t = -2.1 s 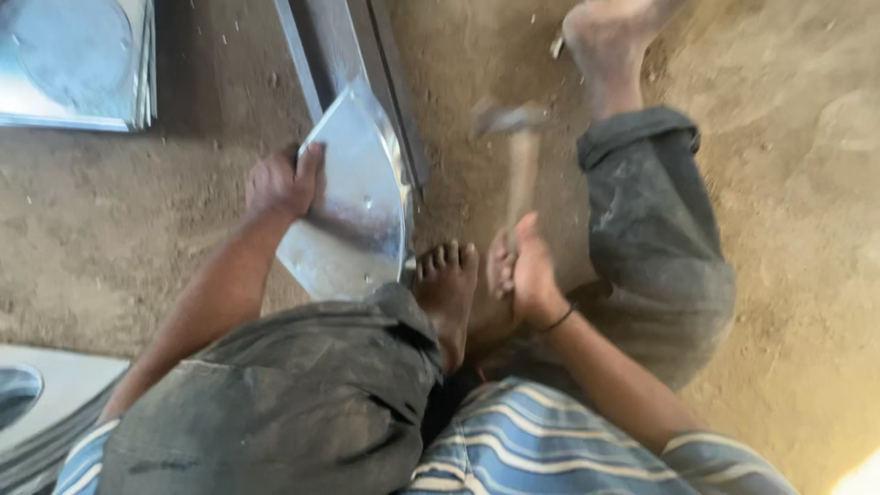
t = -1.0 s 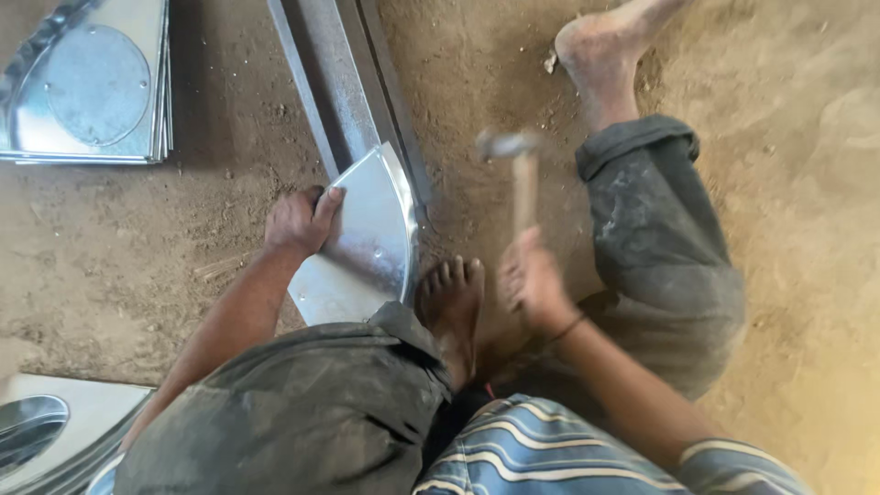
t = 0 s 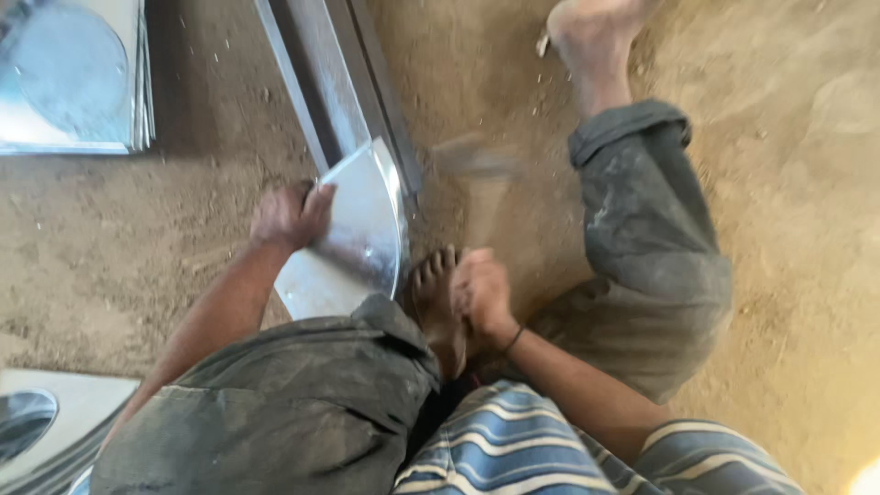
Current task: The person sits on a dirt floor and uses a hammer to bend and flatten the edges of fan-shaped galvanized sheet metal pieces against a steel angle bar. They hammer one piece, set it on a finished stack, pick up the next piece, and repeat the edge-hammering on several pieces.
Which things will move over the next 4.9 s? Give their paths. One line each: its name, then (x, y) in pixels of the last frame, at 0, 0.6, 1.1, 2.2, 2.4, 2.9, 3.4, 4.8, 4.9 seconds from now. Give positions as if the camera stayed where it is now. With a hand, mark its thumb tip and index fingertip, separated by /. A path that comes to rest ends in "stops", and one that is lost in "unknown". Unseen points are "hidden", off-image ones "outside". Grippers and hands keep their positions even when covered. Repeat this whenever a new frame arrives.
wooden-handled hammer: (481, 217) (546, 186) (709, 236) (554, 220) (502, 228) (513, 238) (517, 210) (389, 233) (377, 243)
fan-shaped sheet metal piece: (349, 237) (324, 224) (334, 217) (271, 194) (290, 201) (190, 51) (316, 128) (224, 241) (218, 243)
left hand: (329, 187)/(313, 194) (306, 161)/(277, 166) (337, 179)/(282, 160) (285, 177)/(193, 182) (294, 212)/(208, 191) (245, 86)/(191, 76) (354, 195)/(345, 164) (237, 236)/(235, 223) (242, 236)/(236, 223)
right hand: (508, 239)/(486, 270) (549, 240)/(517, 279) (611, 288)/(552, 300) (548, 265)/(510, 300) (515, 279)/(497, 309) (495, 259)/(502, 272) (502, 213)/(496, 227) (400, 279)/(387, 280) (397, 272)/(385, 287)

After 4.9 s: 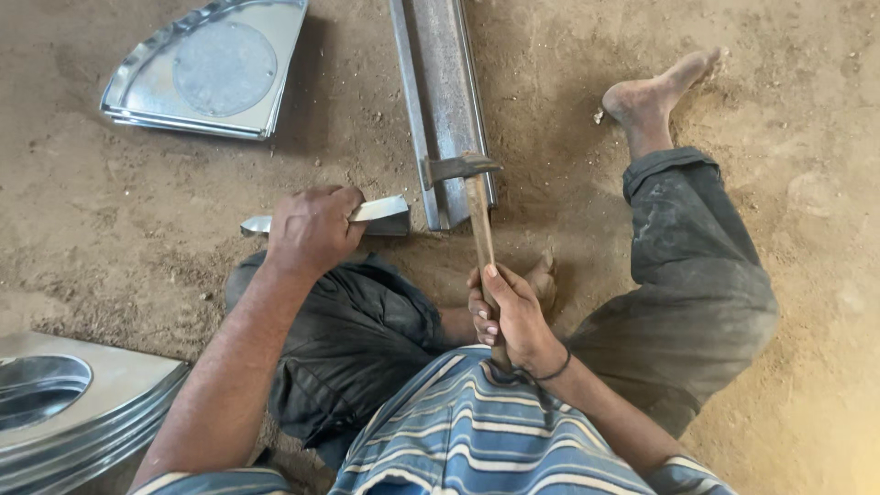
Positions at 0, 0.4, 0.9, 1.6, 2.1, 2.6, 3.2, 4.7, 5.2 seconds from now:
wooden-handled hammer: (481, 237) (448, 242) (492, 228) (460, 264) (452, 251) (464, 226) (436, 219) (523, 267) (571, 260)
fan-shaped sheet metal piece: (337, 220) (330, 228) (331, 224) (339, 204) (342, 205) (342, 218) (340, 220) hidden (426, 161)
left hand: (359, 217)/(356, 206) (356, 231)/(352, 222) (357, 225)/(351, 214) (370, 194)/(355, 174) (346, 153)/(335, 169) (343, 182)/(333, 208) (343, 191)/(336, 213) unknown
right hand: (497, 262)/(479, 277) (467, 274)/(463, 299) (492, 267)/(480, 288) (459, 313)/(469, 311) (445, 292)/(451, 298) (481, 281)/(467, 259) (454, 268)/(448, 252) (518, 280)/(525, 258) (576, 293)/(561, 268)

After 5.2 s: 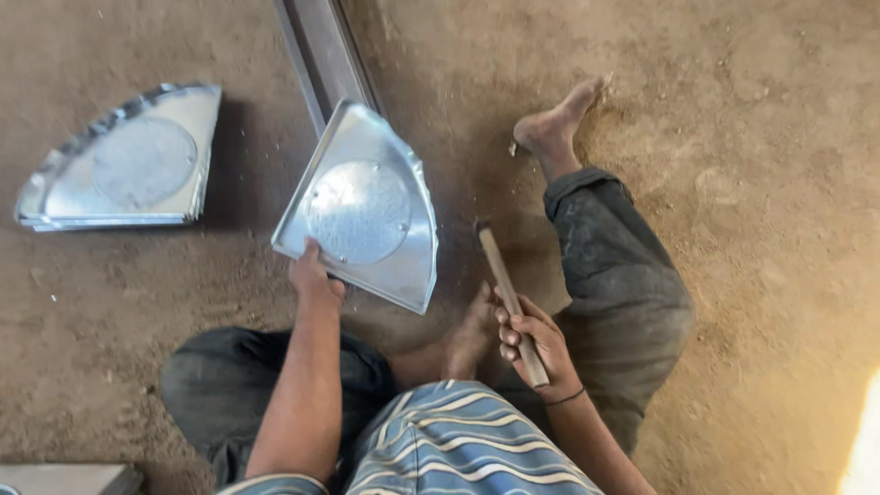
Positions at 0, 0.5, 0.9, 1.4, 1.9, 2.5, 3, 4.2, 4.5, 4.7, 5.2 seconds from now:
wooden-handled hammer: (505, 286) (588, 276) (550, 270) (544, 279) (478, 288) (575, 270) (481, 298) (475, 295) (513, 271) (537, 257) (542, 258)
fan-shaped sheet metal piece: (360, 213) (362, 195) (359, 199) (354, 224) (362, 242) (359, 251) (359, 236) (351, 260) (345, 274) (342, 279) (358, 289)
left hand: (311, 234)/(316, 230) (298, 221)/(309, 238) (297, 220)/(304, 227) (296, 233)/(290, 233) (302, 246)/(298, 248) (300, 247)/(299, 251) (297, 255)/(301, 260) (291, 257)/(290, 259) (284, 246)/(282, 255) (288, 245)/(287, 252) (306, 248)/(300, 256)
right hand: (513, 318)/(499, 295) (542, 316)/(546, 325) (504, 324)/(502, 324) (504, 320)/(501, 324) (470, 336)/(475, 335) (521, 310)/(525, 328) (471, 352)/(479, 348) (466, 347)/(472, 342) (486, 324)/(487, 328) (497, 310)/(503, 318) (512, 298)/(515, 307)

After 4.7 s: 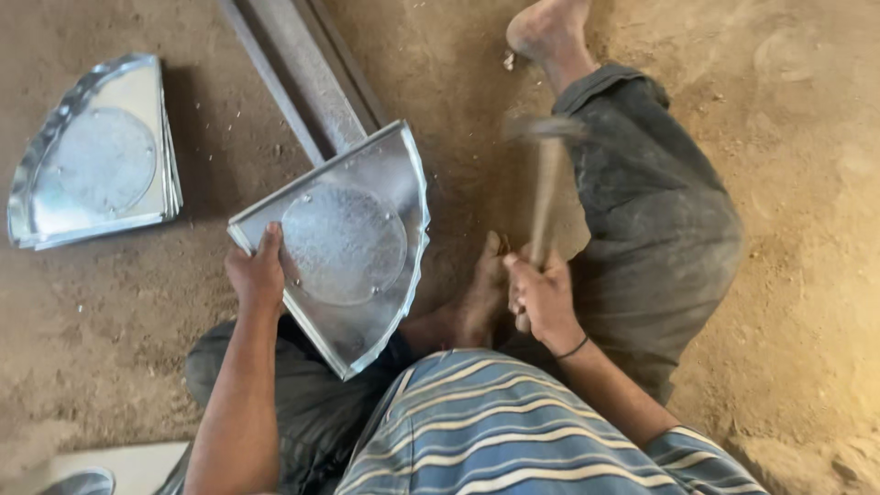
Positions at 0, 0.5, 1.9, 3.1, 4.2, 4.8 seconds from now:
wooden-handled hammer: (545, 199) (551, 199) (506, 233) (520, 240) (407, 303) (407, 303)
fan-shaped sheet metal piece: (341, 247) (361, 254) (340, 213) (349, 161) (334, 181) (379, 159)
left hand: (275, 224)/(277, 230) (296, 222)/(294, 230) (283, 242)/(288, 239) (290, 201)/(309, 198) (369, 214)/(391, 224) (278, 181)/(307, 186)
right hand: (507, 263)/(515, 269) (524, 246)/(528, 255) (488, 275)/(496, 273) (501, 302)/(513, 301) (394, 130)/(395, 132) (472, 84)/(471, 95)

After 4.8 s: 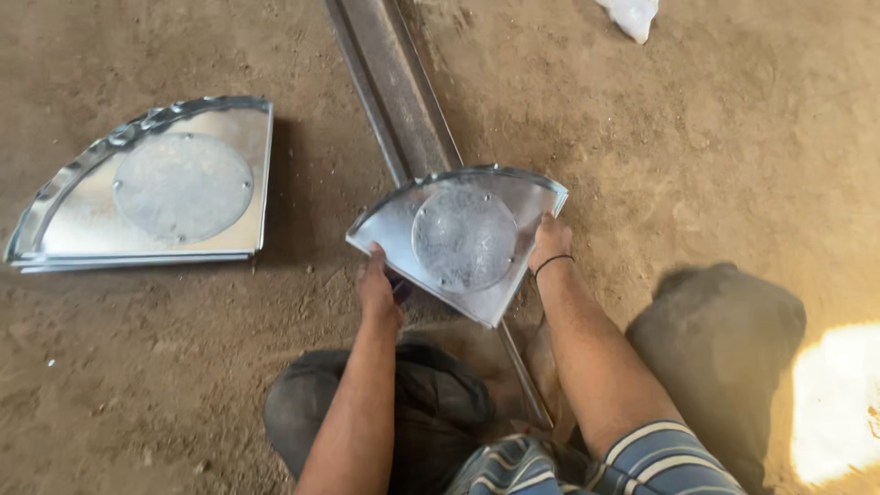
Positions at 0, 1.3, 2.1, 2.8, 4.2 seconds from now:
wooden-handled hammer: (520, 364) (509, 335) (545, 253) (549, 205) (549, 205)
fan-shaped sheet metal piece: (462, 237) (454, 192) (451, 185) (447, 206) (462, 187)
left hand: (375, 240)/(386, 250) (341, 227)/(354, 241) (339, 209)/(350, 218) (341, 243)/(359, 256) (374, 185)/(360, 195)
right hand: (546, 196)/(534, 203) (489, 330)/(486, 330) (540, 178)/(538, 196) (523, 162)/(505, 187) (507, 145)/(526, 140)

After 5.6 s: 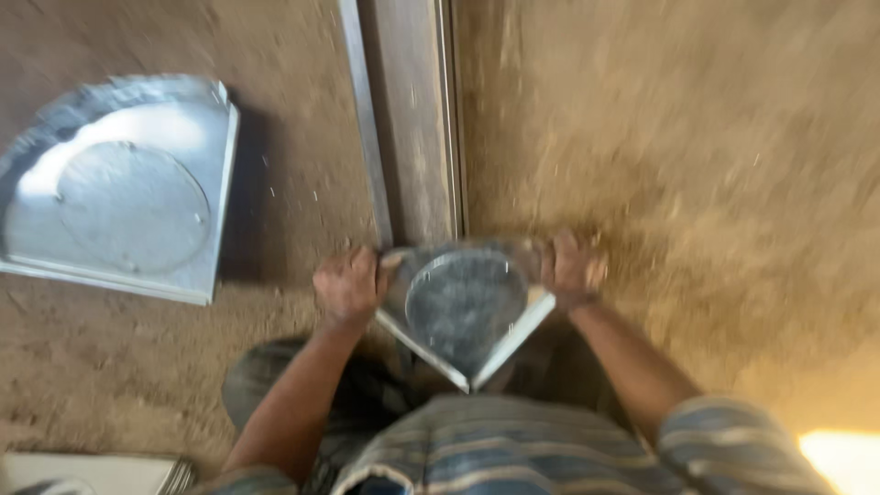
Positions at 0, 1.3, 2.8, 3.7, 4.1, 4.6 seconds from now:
fan-shaped sheet metal piece: (465, 305) (662, 187) stops
fan-shaped sheet metal piece: (126, 203) (453, 241) (438, 247) (467, 250) (450, 243) (441, 277)
left hand: (389, 261)/(370, 269) (444, 348)/(406, 327) (316, 255)/(345, 252) (379, 210)/(364, 214) (367, 201)/(349, 203) (348, 248)/(329, 239)
right hand: (542, 243)/(551, 244) (519, 259)/(519, 237) (565, 217)/(534, 225) (552, 201)/(572, 210) (542, 194)/(550, 191) (521, 220)/(533, 223)

